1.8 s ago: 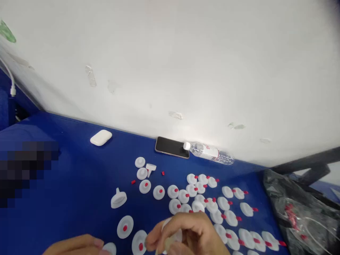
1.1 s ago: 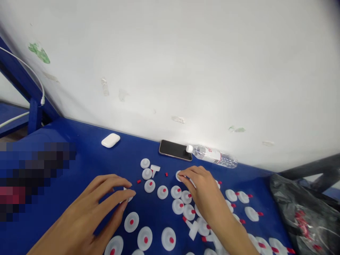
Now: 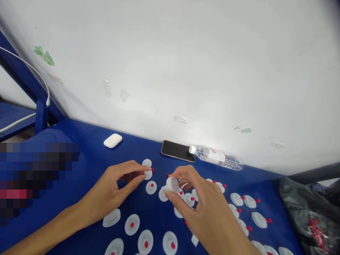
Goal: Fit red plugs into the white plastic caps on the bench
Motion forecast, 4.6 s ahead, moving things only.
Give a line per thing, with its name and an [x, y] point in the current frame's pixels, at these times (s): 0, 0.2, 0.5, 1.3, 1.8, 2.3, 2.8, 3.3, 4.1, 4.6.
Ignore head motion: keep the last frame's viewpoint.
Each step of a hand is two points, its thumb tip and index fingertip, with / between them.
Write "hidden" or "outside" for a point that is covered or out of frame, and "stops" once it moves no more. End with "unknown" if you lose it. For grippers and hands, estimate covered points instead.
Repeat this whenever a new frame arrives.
white plastic cap: [173, 186] [165, 185] [163, 187] [162, 198] [161, 214] [165, 206] [181, 182] [184, 183] hidden hidden
small red plug: [148, 182] [149, 182] [150, 185] [154, 193] [159, 223] hidden hidden hidden hidden hidden
left hand: [146, 176]/[150, 175] [149, 180]/[154, 180] [151, 184]/[153, 183] [148, 192]/[151, 193] [150, 219]/[157, 219] [140, 209]/[150, 207] [136, 166]/[137, 172] [146, 179]/[152, 173] [142, 180]/[150, 172] [143, 178]/[151, 168]
right hand: [170, 189]/[170, 179] [165, 192]/[161, 174] [162, 196]/[157, 181] [149, 206]/[155, 192] [141, 233]/[148, 201] [147, 219]/[154, 191] [169, 180]/[173, 185] [172, 178]/[167, 182] [172, 183]/[167, 177] [172, 183]/[165, 179]

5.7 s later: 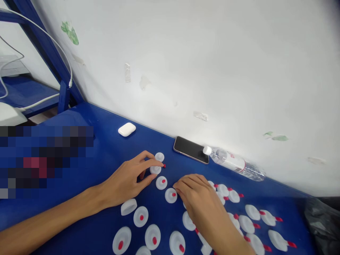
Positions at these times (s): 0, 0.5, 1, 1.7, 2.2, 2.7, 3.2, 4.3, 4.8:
white plastic cap: [156, 169] [157, 170] [160, 184] [162, 194] [176, 189] [180, 182] [180, 183] [186, 181] [187, 181]
small red plug: hidden hidden hidden [164, 212] [141, 232] hidden hidden hidden hidden
left hand: [156, 174]/[164, 166] [155, 175]/[164, 167] [160, 192]/[168, 183] [149, 203]/[168, 197] [147, 168]/[158, 156] [149, 165]/[158, 154] [149, 164]/[158, 155] [158, 171]/[168, 166] [156, 167]/[159, 169]
right hand: [183, 189]/[172, 190] [182, 180]/[173, 179] [173, 193]/[161, 191] [164, 219]/[162, 179] [171, 200]/[174, 192] [175, 185]/[172, 181] [176, 185]/[173, 182] [182, 180]/[178, 176] [182, 181]/[178, 177]

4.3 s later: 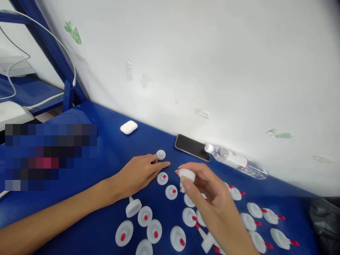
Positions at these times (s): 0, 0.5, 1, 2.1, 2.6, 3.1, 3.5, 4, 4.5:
white plastic cap: [186, 176] [187, 176] [185, 175] [179, 177] [179, 177] [174, 178] [169, 187] [170, 187] [172, 196]
small red plug: hidden hidden hidden hidden hidden [165, 188] [166, 203] [165, 202] [173, 211]
left hand: [160, 168]/[170, 163] [157, 164]/[161, 166] [157, 179]/[171, 179] [161, 188]/[172, 187] [161, 188]/[171, 187] [164, 193]/[171, 177] [165, 209]/[174, 170] [162, 203]/[175, 173] [163, 187]/[169, 175]
right hand: [183, 176]/[179, 172] [183, 176]/[179, 173] [180, 176]/[178, 167] [176, 183]/[173, 167] [176, 185]/[174, 166] [173, 193]/[170, 165] [154, 218]/[162, 174] [153, 213]/[160, 173] [154, 219]/[160, 188]

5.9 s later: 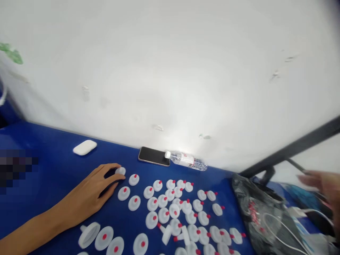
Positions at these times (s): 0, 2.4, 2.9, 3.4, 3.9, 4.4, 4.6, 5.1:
white plastic cap: [121, 171] hidden [119, 171] [117, 173] [116, 188] [106, 192] [102, 202] [101, 205]
small red plug: hidden hidden hidden hidden [127, 185] [117, 193] hidden hidden

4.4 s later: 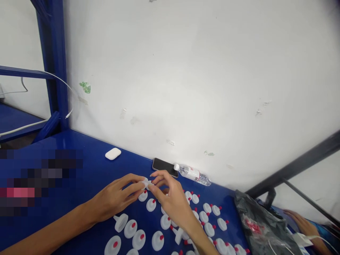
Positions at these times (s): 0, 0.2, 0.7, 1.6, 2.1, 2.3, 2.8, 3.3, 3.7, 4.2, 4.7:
white plastic cap: [144, 183] [146, 188] [148, 188] [147, 188] [148, 188] [139, 189] [137, 182] [141, 181] [135, 184] [134, 179] [133, 182]
small red plug: [149, 187] hidden hidden hidden hidden hidden hidden [143, 176] [137, 180] [136, 175] [134, 177]
left hand: [138, 190]/[145, 187] [137, 193]/[144, 192] [141, 194]/[146, 188] [142, 192]/[147, 191] [140, 194]/[149, 178] [146, 192]/[152, 174] [145, 181]/[150, 171] [143, 186]/[146, 177] [138, 186]/[140, 178] [136, 181]/[139, 174] [136, 180]/[139, 174]
right hand: [150, 185]/[149, 177] [148, 192]/[143, 176] [140, 201]/[137, 190] [143, 195]/[135, 188] [142, 195]/[138, 185] [131, 203]/[133, 190] [130, 191]/[129, 183] [157, 187]/[158, 173] [266, 245]/[255, 233] [272, 245]/[248, 235] [244, 226]/[223, 214]

